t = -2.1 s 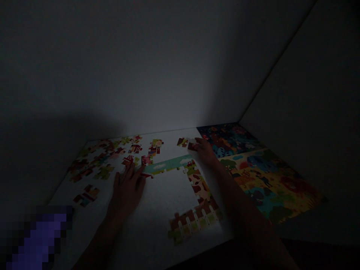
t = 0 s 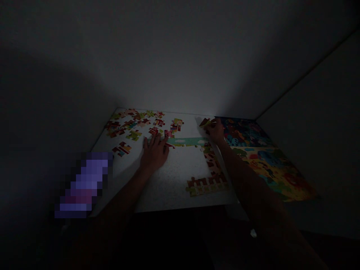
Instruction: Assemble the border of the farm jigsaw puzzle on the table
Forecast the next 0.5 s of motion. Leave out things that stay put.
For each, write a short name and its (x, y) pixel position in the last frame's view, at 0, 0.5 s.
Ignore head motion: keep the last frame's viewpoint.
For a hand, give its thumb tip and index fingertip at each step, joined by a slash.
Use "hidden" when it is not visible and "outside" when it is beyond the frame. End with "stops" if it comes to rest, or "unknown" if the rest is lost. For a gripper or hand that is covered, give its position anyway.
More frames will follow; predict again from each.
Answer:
brown and green puzzle piece: (208, 123) (190, 146)
right hand: (205, 125)/(211, 122) (190, 142)/(190, 140)

